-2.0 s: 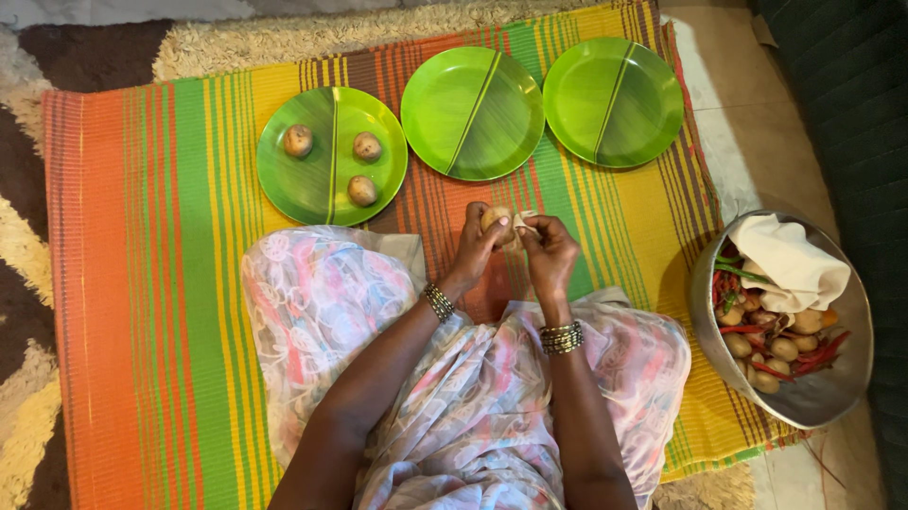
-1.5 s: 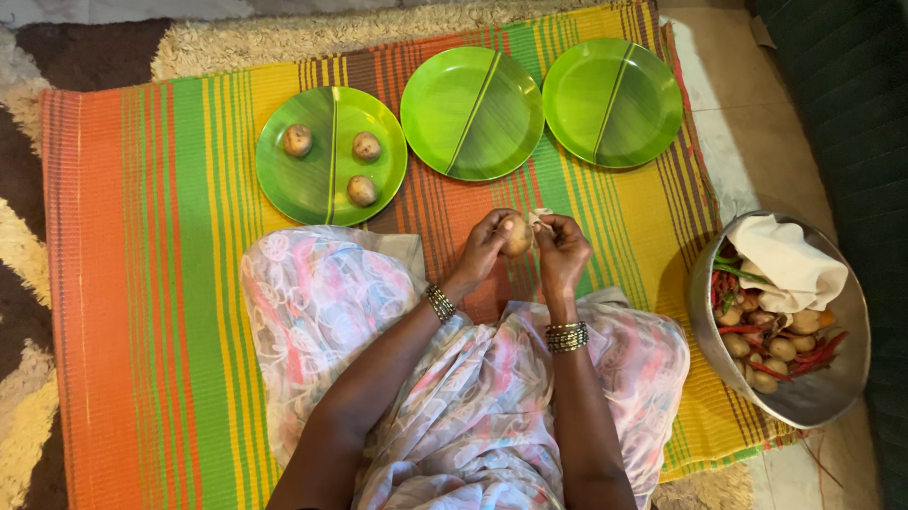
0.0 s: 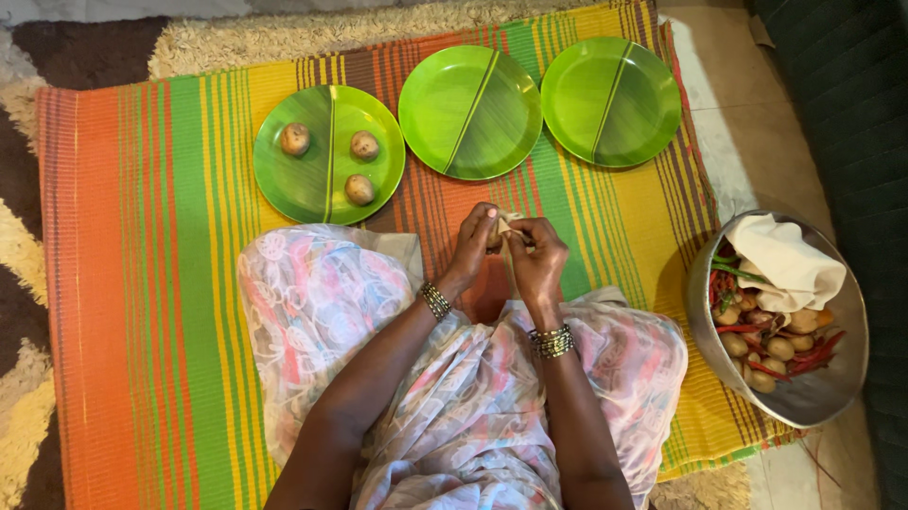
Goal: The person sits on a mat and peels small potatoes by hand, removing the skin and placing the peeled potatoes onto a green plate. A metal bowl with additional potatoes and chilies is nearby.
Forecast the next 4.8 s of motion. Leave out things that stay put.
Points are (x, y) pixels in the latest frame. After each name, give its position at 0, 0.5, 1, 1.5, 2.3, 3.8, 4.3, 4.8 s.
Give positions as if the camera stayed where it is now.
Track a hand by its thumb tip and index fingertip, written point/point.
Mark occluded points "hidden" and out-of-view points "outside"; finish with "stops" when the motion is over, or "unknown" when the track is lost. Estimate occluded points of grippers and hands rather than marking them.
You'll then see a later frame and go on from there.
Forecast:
small beige scrap of cloth: (508, 224) (526, 223) (498, 229) stops
left hand: (491, 211)/(501, 220) (496, 214)/(511, 222) (487, 208)/(501, 201) (486, 208)/(500, 207) (481, 205)/(498, 209) (469, 201)/(494, 212) (474, 202)/(497, 215) (479, 205)/(501, 218)
right hand: (511, 231)/(514, 224) (530, 226)/(535, 219) (502, 235)/(505, 228) stops

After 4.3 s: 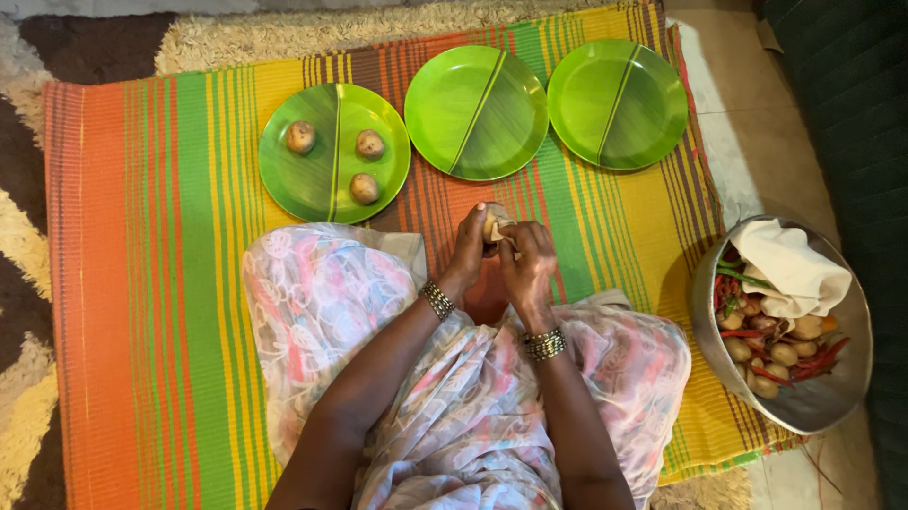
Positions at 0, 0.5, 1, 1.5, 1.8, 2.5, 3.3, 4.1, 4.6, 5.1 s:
small brown potato: (494, 224) (496, 227) (495, 226) (495, 224) (503, 227) (504, 230) (505, 236) stops
small beige scrap of cloth: (501, 231) (505, 232) (509, 233) (512, 234) (507, 229) (511, 229) (519, 229) (526, 230) (518, 230) (515, 233)
left hand: (478, 204)/(500, 217) (483, 207)/(505, 220) (487, 209)/(500, 216) (489, 211)/(501, 211) (496, 213)/(509, 213) (504, 217)/(514, 216) (502, 216)/(519, 219) (502, 219)/(520, 229) stops
right hand: (508, 239)/(507, 233) (512, 240)/(511, 233) (519, 238)/(518, 230) (522, 235)/(520, 225) (516, 239)/(514, 229) (521, 238)/(519, 227) (526, 235)/(524, 223) (532, 234)/(532, 223) (523, 236)/(522, 227) (520, 239)/(520, 229)

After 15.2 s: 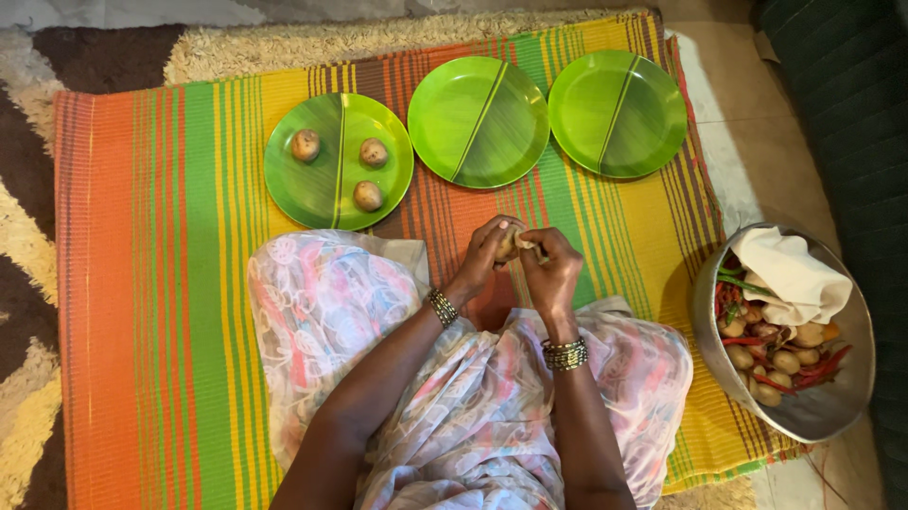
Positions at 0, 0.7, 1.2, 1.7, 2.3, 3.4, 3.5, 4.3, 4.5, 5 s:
small beige scrap of cloth: (524, 241) (513, 238) (508, 241) (511, 249) (533, 247) (519, 255) stops
left hand: (504, 221)/(521, 230) (495, 220)/(521, 234) (490, 218)/(513, 230) (482, 214)/(508, 226) stops
right hand: (528, 243)/(526, 235) (518, 245)/(518, 236) (514, 244)/(510, 237) (513, 252)/(510, 243) (534, 252)/(531, 232) (526, 266)/(506, 237) stops

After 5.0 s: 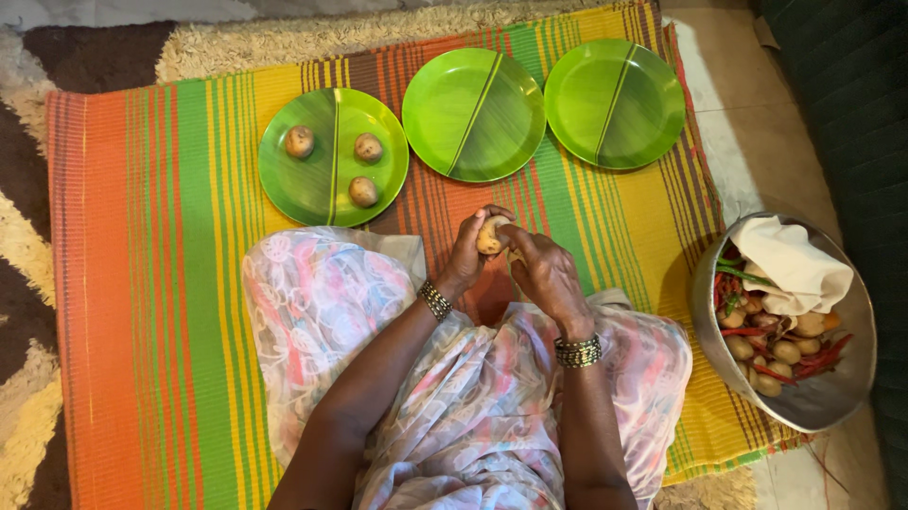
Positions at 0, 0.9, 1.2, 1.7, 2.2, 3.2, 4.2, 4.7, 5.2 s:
small beige scrap of cloth: (512, 255) (514, 255) (513, 255) (511, 256) (512, 256) (532, 242) hidden hidden hidden
right hand: (519, 262)/(506, 231) (524, 259)/(510, 239) (523, 259)/(509, 233) (522, 259)/(508, 240) (521, 258)/(518, 241) (537, 244)/(532, 229) (515, 255)/(503, 236) (523, 253)/(512, 241) (524, 253)/(514, 243)

